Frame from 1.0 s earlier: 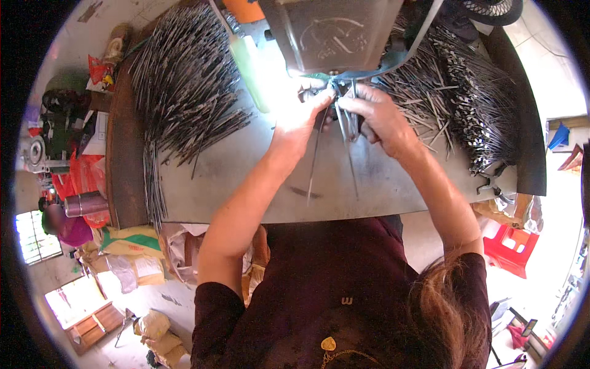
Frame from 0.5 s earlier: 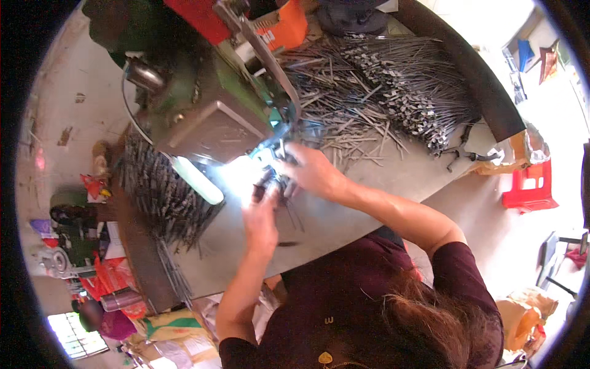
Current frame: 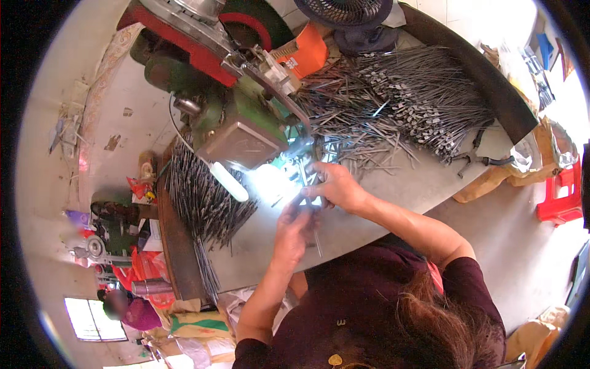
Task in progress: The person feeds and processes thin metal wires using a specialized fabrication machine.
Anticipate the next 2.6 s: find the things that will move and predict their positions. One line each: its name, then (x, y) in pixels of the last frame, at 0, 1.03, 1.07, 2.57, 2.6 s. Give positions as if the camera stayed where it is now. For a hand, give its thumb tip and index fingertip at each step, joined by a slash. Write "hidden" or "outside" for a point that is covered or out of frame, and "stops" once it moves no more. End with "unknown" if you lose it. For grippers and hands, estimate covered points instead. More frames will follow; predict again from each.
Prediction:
long thin metal wire rib: (309, 203) (304, 193) (304, 194) (291, 185) (291, 184)
small bunch of metal rods: (312, 180) (318, 174) (318, 175) (325, 170) (325, 170)
left hand: (310, 210)/(305, 192) (303, 198)/(304, 183) (303, 198)/(305, 183) (272, 170)/(273, 168) (272, 170)/(274, 168)
right hand: (304, 192)/(303, 179) (316, 176)/(319, 171) (316, 176)/(319, 170) (320, 148)/(317, 146) (319, 148)/(317, 147)

